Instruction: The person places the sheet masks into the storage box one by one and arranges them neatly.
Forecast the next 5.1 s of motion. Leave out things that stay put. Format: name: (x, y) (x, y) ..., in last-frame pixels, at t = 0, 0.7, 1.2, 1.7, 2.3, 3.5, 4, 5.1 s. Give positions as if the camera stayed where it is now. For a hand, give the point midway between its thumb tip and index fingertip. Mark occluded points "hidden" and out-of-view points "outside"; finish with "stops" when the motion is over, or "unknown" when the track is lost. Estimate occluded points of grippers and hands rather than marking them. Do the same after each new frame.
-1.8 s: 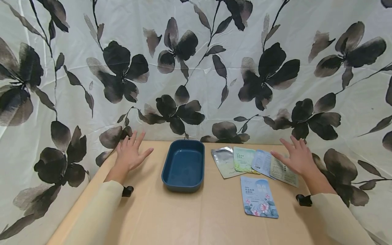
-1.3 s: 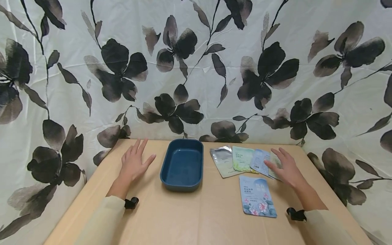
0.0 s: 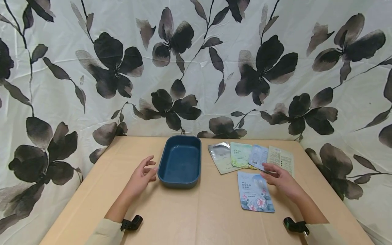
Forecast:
right hand: (262, 170) (260, 177) (260, 179) (258, 180) (257, 181) (257, 181) (255, 182) (252, 180)

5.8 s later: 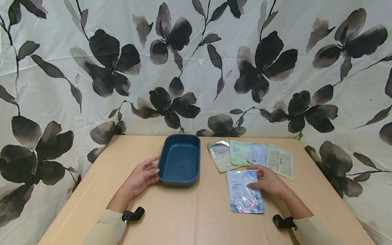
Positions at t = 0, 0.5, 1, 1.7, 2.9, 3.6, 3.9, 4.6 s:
blue floral sheet mask packet: (244, 191) (240, 191) (236, 188) (229, 180) (213, 171) (201, 167) (197, 165) (191, 163)
right hand: (247, 178) (243, 177) (239, 175) (234, 168) (220, 157) (208, 154) (203, 152) (197, 149)

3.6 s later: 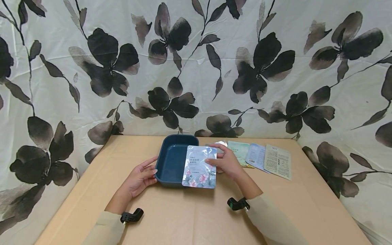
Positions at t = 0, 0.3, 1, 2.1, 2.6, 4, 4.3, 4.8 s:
blue floral sheet mask packet: (200, 167) (196, 165) (189, 162) (181, 162) (180, 163) (179, 164) (179, 164) (178, 168)
right hand: (206, 153) (202, 152) (196, 149) (186, 149) (185, 150) (188, 151) (187, 152) (191, 152)

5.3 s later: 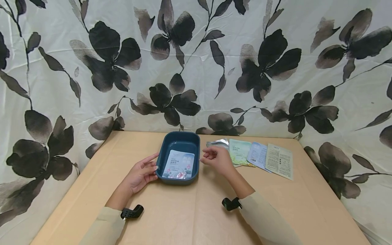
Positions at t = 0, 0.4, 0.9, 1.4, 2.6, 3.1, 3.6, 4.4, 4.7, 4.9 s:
right hand: (201, 156) (206, 161) (216, 164) (228, 166) (258, 166) (268, 162) (278, 158) (290, 156) stops

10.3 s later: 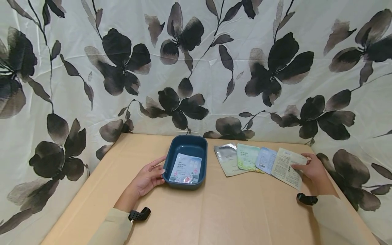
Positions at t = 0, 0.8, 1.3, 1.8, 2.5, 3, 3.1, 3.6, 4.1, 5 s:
cream sheet mask packet with printed text: (288, 168) (289, 171) (288, 172) (287, 173) (285, 175) (279, 177) (278, 177) (271, 179) (262, 180) (244, 181)
right hand: (301, 162) (302, 163) (301, 163) (299, 164) (296, 165) (291, 167) (289, 167) (283, 167) (272, 168) (254, 168)

